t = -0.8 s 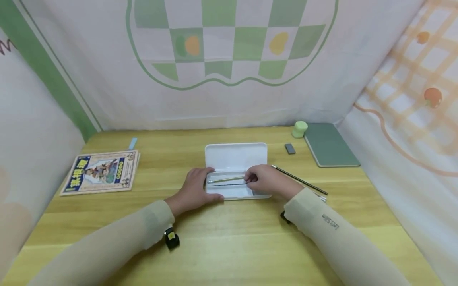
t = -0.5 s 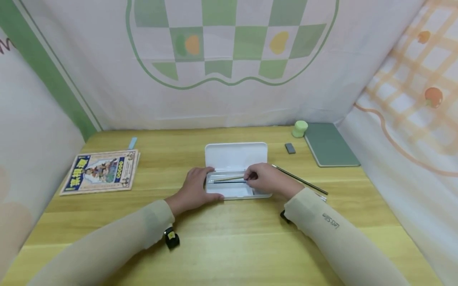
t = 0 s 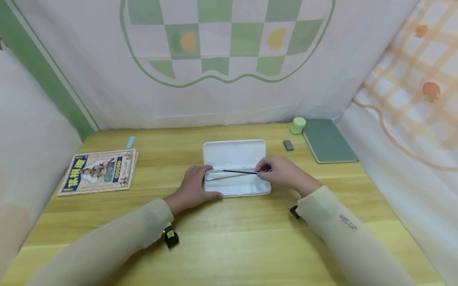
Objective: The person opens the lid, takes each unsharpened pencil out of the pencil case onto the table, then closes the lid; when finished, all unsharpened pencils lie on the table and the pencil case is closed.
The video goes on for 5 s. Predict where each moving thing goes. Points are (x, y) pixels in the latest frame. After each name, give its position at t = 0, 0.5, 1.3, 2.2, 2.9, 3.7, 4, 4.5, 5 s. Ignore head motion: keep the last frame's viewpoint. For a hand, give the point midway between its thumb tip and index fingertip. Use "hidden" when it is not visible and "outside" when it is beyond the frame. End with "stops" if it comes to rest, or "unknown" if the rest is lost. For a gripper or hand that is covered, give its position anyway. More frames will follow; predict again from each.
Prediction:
dark blue pencil: (242, 172) (293, 161) (298, 176) stops
pale yellow pencil: (234, 176) (234, 176) (234, 176) (235, 175) (234, 180) (235, 182) (235, 180) (260, 162) (297, 159)
right hand: (267, 174) (310, 166) (312, 175) (256, 177) (254, 183) (252, 183) (254, 180) (280, 167) (314, 166)

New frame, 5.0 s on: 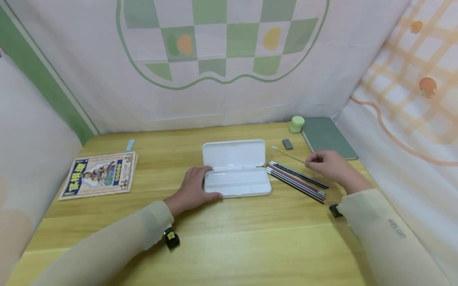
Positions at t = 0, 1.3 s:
right hand: (313, 164) (275, 141)

